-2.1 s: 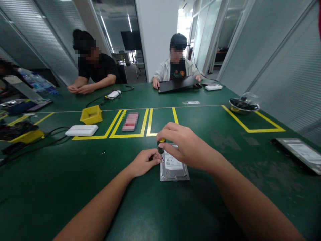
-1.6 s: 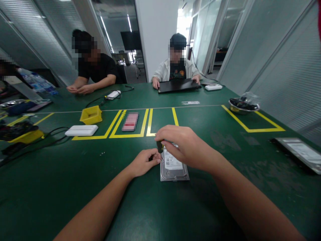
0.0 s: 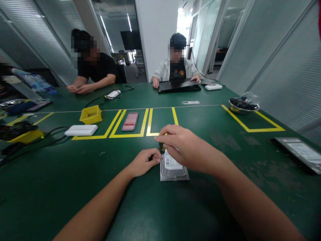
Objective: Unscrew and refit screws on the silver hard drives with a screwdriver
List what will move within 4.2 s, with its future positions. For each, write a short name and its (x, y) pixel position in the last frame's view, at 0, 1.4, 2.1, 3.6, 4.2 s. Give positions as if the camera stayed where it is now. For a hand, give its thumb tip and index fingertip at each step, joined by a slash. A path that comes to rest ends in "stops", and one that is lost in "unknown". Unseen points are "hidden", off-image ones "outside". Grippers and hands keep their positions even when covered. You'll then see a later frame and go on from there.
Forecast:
right hand: (166, 145)/(156, 144) (167, 146)/(158, 148) (161, 146)/(160, 144) (167, 146)/(157, 147) (159, 146)/(163, 143)

